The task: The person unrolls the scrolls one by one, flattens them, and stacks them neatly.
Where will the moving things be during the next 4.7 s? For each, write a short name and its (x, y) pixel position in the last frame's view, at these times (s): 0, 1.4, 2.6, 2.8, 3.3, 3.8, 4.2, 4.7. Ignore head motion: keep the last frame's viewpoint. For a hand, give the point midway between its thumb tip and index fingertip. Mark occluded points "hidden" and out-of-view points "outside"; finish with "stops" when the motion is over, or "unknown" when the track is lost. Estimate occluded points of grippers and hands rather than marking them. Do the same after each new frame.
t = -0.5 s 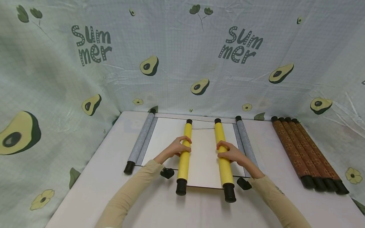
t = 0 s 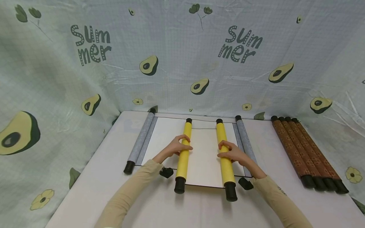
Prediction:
left hand: (188, 145) (187, 145) (183, 144) stops
right hand: (217, 152) (220, 152) (223, 151) (224, 152) (225, 152) (227, 152) stops

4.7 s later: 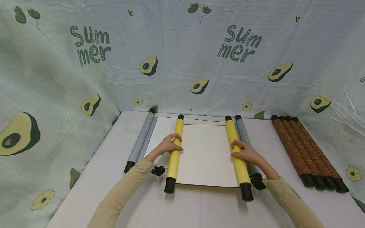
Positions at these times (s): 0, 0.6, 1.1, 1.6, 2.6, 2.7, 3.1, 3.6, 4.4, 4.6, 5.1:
left hand: (180, 146) (178, 145) (177, 145) (177, 146) (174, 145) (174, 145) (172, 146) (170, 144) (169, 145) stops
right hand: (229, 152) (230, 150) (231, 152) (232, 151) (234, 151) (235, 152) (237, 152) (240, 152) (242, 153) stops

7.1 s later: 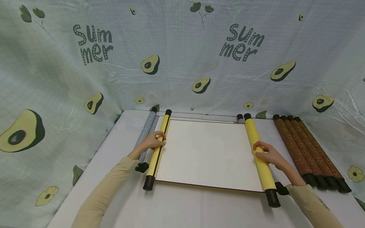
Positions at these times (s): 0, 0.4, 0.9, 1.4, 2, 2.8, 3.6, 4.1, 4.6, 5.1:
left hand: (163, 142) (162, 143) (161, 143) (160, 141) (158, 140) (156, 142) (154, 143) (153, 142) (151, 142) (150, 143)
right hand: (252, 151) (251, 153) (254, 152) (255, 152) (256, 152) (258, 153) (260, 155) (262, 155) (264, 154) (266, 156)

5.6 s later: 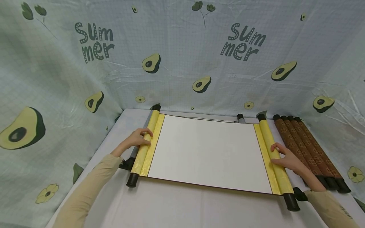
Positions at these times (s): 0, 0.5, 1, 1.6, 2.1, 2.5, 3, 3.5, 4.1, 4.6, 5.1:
yellow scroll with black end caps: (208, 151) (207, 151) (207, 148) (204, 142) stops
left hand: (149, 140) (148, 139) (149, 137) (148, 132) (148, 130) (150, 128) (150, 128) (151, 129) (153, 132) (151, 142) (147, 153)
right hand: (268, 155) (268, 155) (266, 151) (261, 145) (258, 142) (258, 141) (257, 142) (257, 144) (255, 147) (259, 157) (262, 168)

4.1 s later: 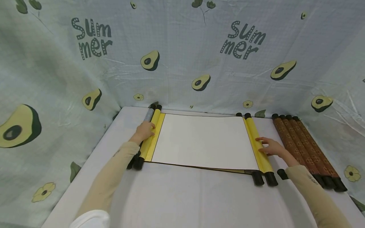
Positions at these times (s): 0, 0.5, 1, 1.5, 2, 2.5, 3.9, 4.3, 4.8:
left hand: (153, 131) (150, 140) (146, 152) (146, 150) (146, 151) (151, 151) (184, 167) (184, 171) (182, 171)
right hand: (254, 146) (258, 155) (262, 166) (262, 167) (262, 164) (269, 163) (294, 157) stops

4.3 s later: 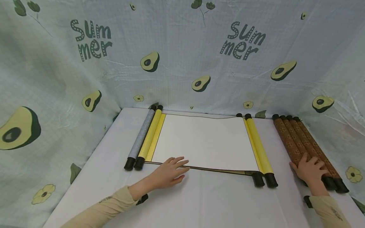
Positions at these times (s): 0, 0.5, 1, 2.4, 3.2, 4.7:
brown patterned scroll with black end caps: (294, 148) (294, 147) (293, 147) (275, 141) (248, 140) (210, 148)
right hand: (296, 158) (296, 159) (293, 156) (274, 152) (250, 150) (210, 158)

